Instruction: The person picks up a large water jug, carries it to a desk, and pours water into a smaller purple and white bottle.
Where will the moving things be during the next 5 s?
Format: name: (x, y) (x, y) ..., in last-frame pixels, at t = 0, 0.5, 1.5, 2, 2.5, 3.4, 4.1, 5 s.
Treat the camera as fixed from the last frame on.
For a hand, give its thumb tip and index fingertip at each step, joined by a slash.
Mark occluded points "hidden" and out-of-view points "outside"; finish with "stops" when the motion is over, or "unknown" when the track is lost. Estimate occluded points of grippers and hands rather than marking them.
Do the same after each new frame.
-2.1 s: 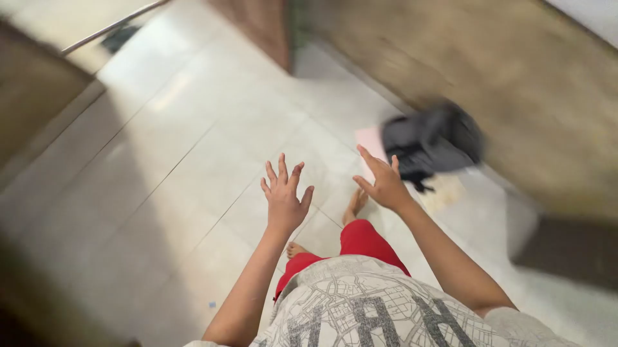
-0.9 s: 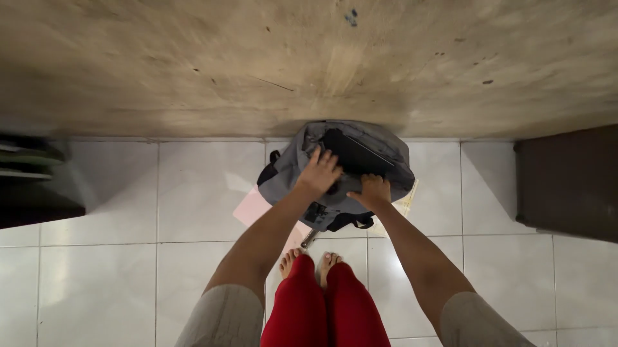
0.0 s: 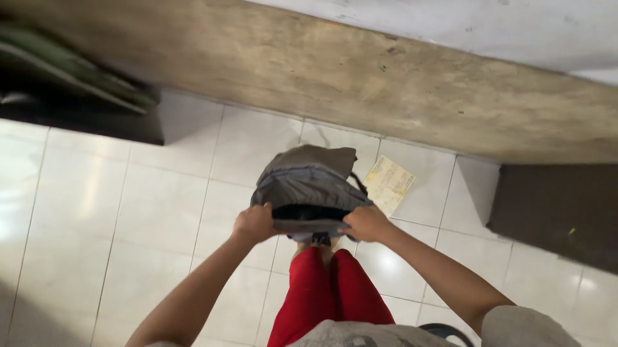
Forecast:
gray backpack: (309, 193) (230, 296) outside outside outside outside outside outside
left hand: (287, 233)/(265, 214) outside outside outside outside outside outside outside
right hand: (339, 231)/(353, 229) (310, 317)/(313, 307) outside outside outside outside outside outside

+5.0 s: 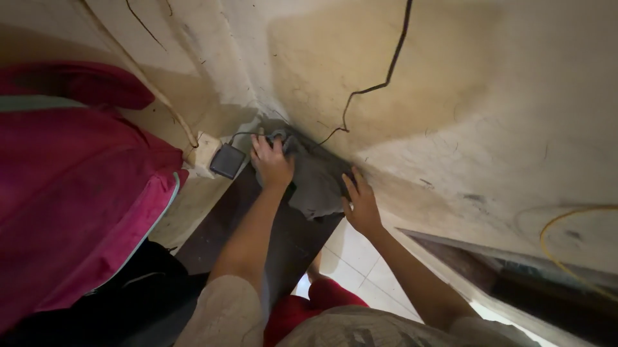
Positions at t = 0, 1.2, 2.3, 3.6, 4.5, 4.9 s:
gray backpack: (311, 175) (351, 198) hidden hidden hidden hidden
left hand: (292, 155)/(277, 138) (462, 326)/(495, 304) outside outside outside outside
right hand: (344, 199)/(346, 175) outside outside outside outside outside

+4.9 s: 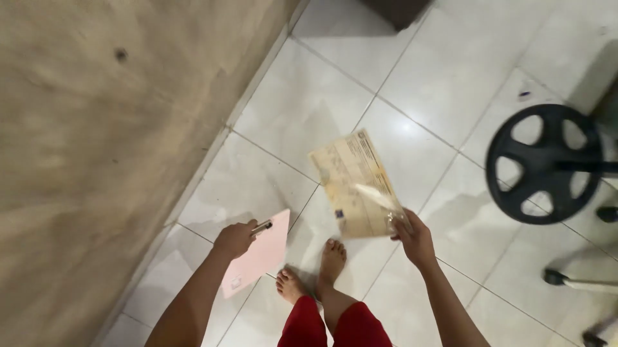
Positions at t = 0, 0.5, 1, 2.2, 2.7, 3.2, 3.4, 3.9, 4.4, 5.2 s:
pink clipboard: (257, 254) (390, 182) outside outside outside outside outside outside outside hidden
yellowish laminated document: (357, 185) outside hidden hidden outside outside outside outside outside hidden
left hand: (255, 239)/(253, 228) (371, 194)/(351, 189) outside/(575, 91) outside outside outside outside outside outside outside
right hand: (395, 219)/(397, 207) outside/(599, 300) outside outside outside outside outside outside outside outside

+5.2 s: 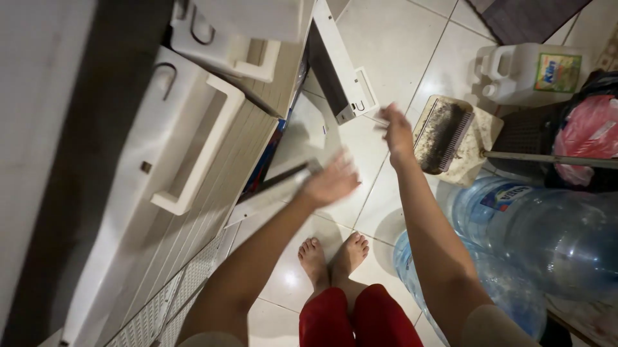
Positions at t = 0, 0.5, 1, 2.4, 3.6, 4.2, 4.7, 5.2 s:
plastic cabinet door with white handle: (270, 193) (266, 172) (285, 176) hidden hidden hidden hidden hidden
white plastic detergent jug: (533, 74) (533, 74) (533, 74) (538, 73) hidden outside outside outside
left hand: (360, 183)/(356, 176) (303, 194)/(307, 188) (459, 212)/(471, 166) (500, 55)/(508, 33) outside outside outside outside
right hand: (393, 108)/(382, 113) (319, 143)/(312, 143) (518, 201)/(504, 201) (496, 74)/(508, 73) unknown

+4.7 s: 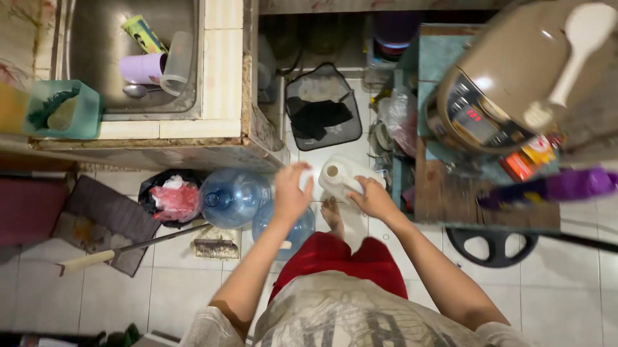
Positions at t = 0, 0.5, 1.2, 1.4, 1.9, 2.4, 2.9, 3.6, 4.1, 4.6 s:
white plastic detergent jug: (350, 179) (293, 98) hidden hidden hidden hidden hidden (253, 109) stops
black cloth: (319, 116) (319, 116) (319, 116) (319, 116) (319, 116) (319, 116) (319, 116) (310, 112) (314, 119) (332, 116)
gray pet mat with black trim: (323, 99) (323, 99) (323, 99) (323, 99) (323, 99) (323, 99) (323, 99) (324, 104) (323, 109) (315, 111)
left hand: (311, 179)/(308, 168) (303, 125)/(304, 122) (313, 139)/(312, 139) (309, 143)/(308, 143) (301, 138)/(301, 135) (298, 141)/(297, 138) (313, 136)/(310, 133) (321, 144)/(315, 145) (313, 149)/(309, 152) (313, 149)/(310, 149)
right hand: (351, 194)/(357, 179) (301, 104)/(300, 94) (257, 139)/(254, 137) (252, 140)/(248, 138) (262, 137)/(258, 133) (285, 129)/(282, 120) (340, 134)/(343, 132) (322, 126)/(325, 126) (336, 128)/(338, 128) (350, 121)/(355, 125)

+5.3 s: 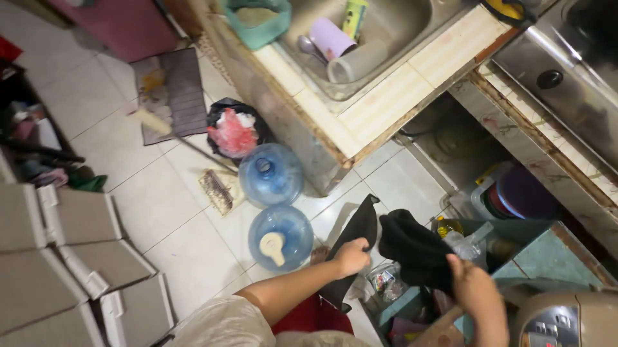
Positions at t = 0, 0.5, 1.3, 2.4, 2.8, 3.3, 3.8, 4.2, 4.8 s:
black cloth: (417, 249) outside outside outside outside outside outside outside outside
gray pet mat with black trim: (350, 246) (322, 284) (304, 289) (403, 190) (378, 222) (378, 222) (378, 222) hidden hidden
left hand: (368, 260)/(369, 251) (329, 284)/(329, 264) (317, 300)/(321, 282) (375, 194)/(373, 179) (313, 290)/(317, 288) outside/(267, 330) (15, 227)/(11, 204) outside outside
right hand: (454, 257)/(460, 267) (414, 335)/(416, 322) outside outside outside outside (62, 221)/(76, 220) (15, 166)/(31, 115) outside

